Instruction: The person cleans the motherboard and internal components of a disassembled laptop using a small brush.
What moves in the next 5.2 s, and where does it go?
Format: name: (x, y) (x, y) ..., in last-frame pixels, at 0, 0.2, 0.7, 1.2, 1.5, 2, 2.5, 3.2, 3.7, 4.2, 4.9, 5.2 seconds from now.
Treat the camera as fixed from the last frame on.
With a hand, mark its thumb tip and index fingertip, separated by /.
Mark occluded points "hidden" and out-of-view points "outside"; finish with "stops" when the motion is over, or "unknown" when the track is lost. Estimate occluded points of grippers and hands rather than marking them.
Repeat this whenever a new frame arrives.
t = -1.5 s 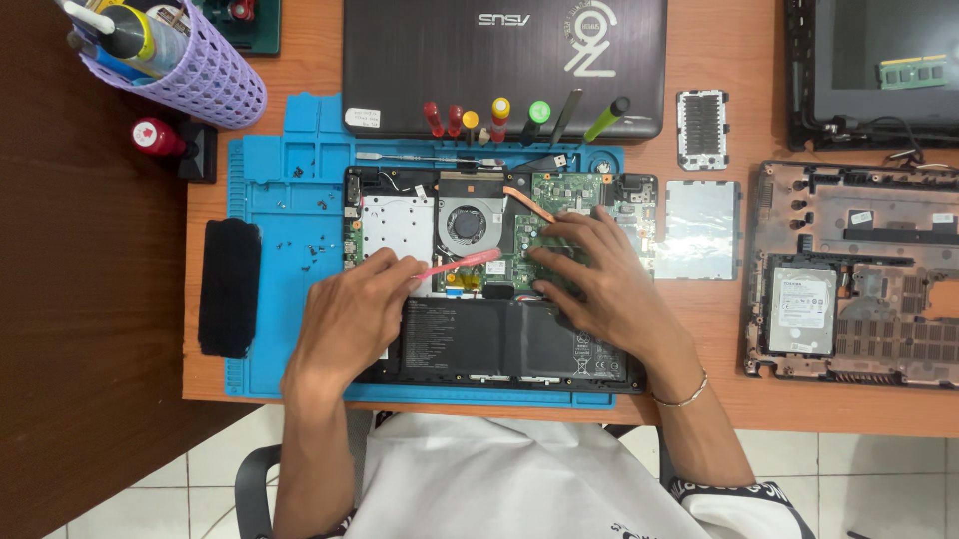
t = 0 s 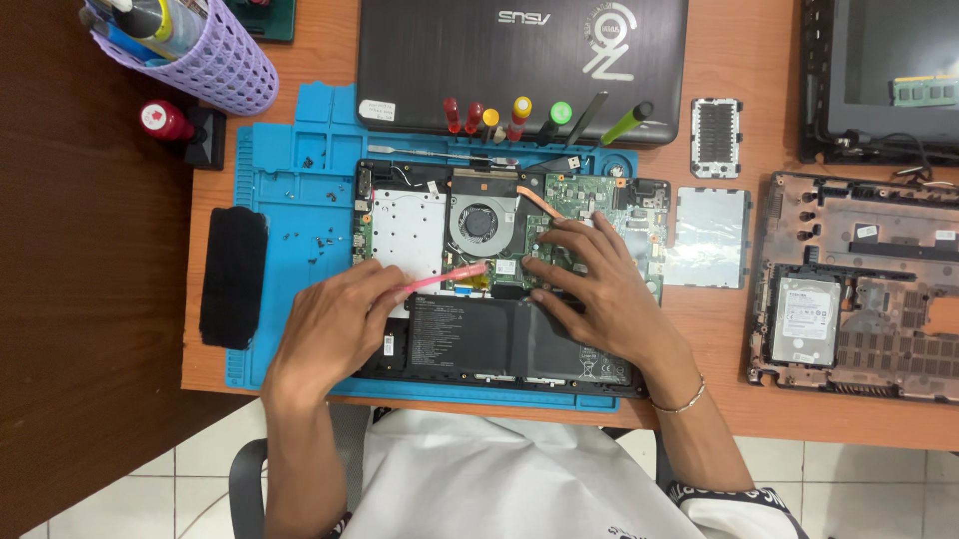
pink toothbrush: (442, 279) (447, 275) (444, 275) (437, 280) (435, 278) (437, 291) (452, 294) (450, 300) (443, 286) (427, 280) (418, 281) (417, 282)
left hand: (399, 292)/(403, 285) (410, 286)/(411, 283) (406, 290)/(407, 285) (396, 293)/(399, 288) (395, 295)/(396, 292) (396, 307)/(401, 295) (415, 309)/(420, 300) (410, 311)/(415, 304) (403, 302)/(407, 299) (388, 296)/(388, 290) stops

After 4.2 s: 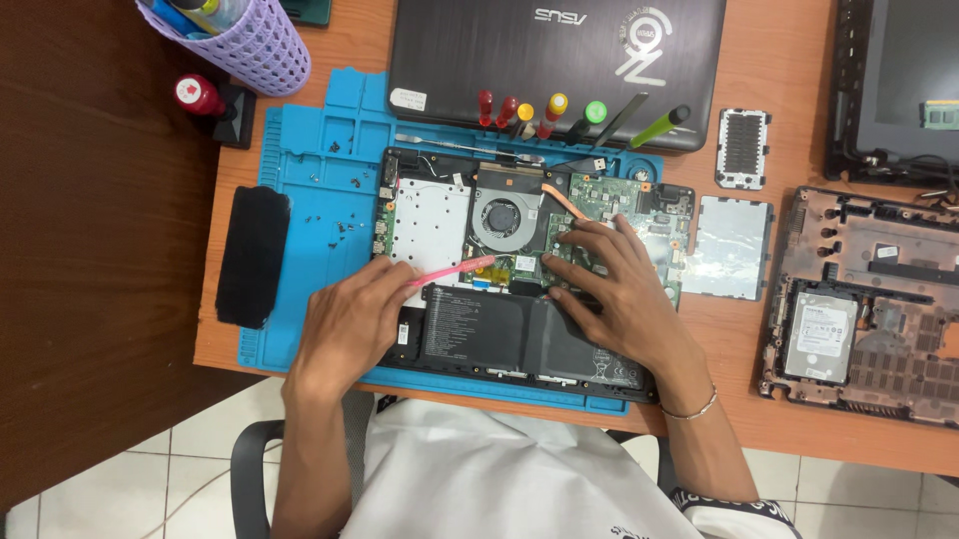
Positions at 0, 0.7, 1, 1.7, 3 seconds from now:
pink toothbrush: (450, 271) (441, 272) (440, 273) (433, 258) (431, 274)
left hand: (410, 284)/(410, 279) (406, 285)/(403, 281) (404, 286)/(404, 281) (398, 277)/(400, 271) (396, 294)/(390, 293)

